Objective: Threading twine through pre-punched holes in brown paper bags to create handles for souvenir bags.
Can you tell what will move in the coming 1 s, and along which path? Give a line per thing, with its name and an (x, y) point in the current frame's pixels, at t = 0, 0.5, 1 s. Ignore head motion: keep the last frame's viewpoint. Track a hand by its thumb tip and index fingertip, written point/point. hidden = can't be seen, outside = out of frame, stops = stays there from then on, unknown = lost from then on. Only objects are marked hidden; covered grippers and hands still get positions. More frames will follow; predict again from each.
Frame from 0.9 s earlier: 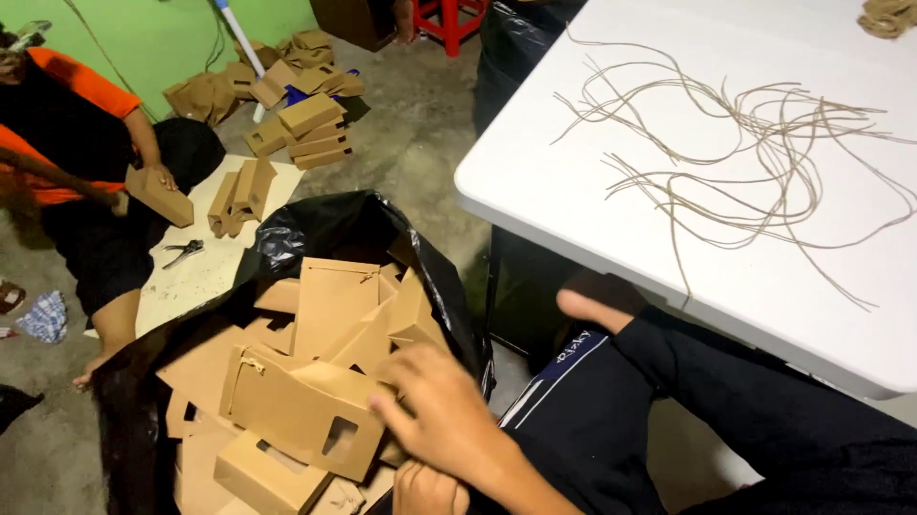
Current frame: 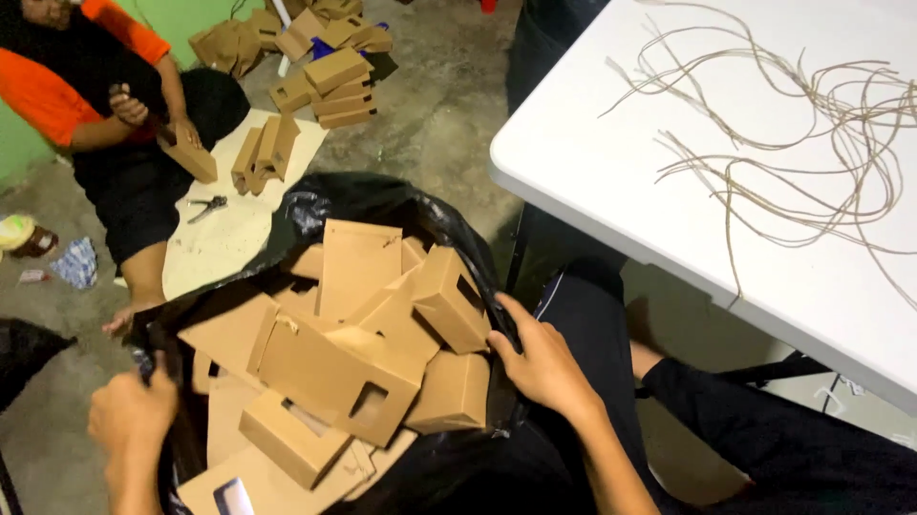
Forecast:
black plastic sack of brown paper bags: (330, 358) (326, 310) (383, 271)
right hand: (487, 329)/(498, 291) (517, 291)/(501, 276) (679, 248)/(697, 220)

